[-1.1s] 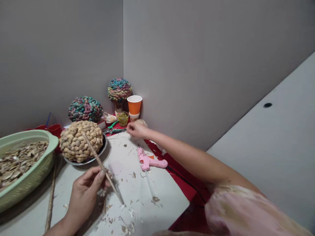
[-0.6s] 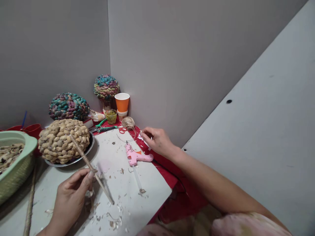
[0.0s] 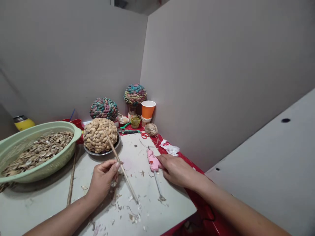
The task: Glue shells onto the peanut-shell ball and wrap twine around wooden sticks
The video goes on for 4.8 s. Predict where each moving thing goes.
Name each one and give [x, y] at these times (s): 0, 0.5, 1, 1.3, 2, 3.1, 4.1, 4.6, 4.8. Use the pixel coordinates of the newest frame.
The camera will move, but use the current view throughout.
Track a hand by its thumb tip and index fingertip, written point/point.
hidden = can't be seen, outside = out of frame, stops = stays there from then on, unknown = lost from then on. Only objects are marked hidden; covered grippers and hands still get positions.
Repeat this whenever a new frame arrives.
pink hot glue gun: [154, 162] [170, 152] [178, 133] [179, 124] [184, 132] [215, 132] [201, 122] [167, 139] [162, 142]
wooden stick partly wrapped in twine: [121, 165] [122, 166] [121, 167] [120, 165] [122, 166] [152, 140] [153, 103] [141, 127] [135, 132]
left hand: [120, 163]/[121, 165] [120, 163]/[122, 166] [120, 163]/[122, 166] [120, 163]/[122, 165] [122, 165]/[124, 167] [153, 137]/[152, 139] [158, 106]/[154, 112] [144, 133]/[143, 137] [134, 141]/[133, 137]
right hand: [164, 166]/[160, 166] [167, 159]/[167, 157] [167, 128]/[167, 136] [160, 134]/[162, 136] [171, 144]/[176, 147] [199, 141]/[207, 150] [182, 125]/[178, 129] [150, 145]/[150, 152] [147, 150]/[147, 158]

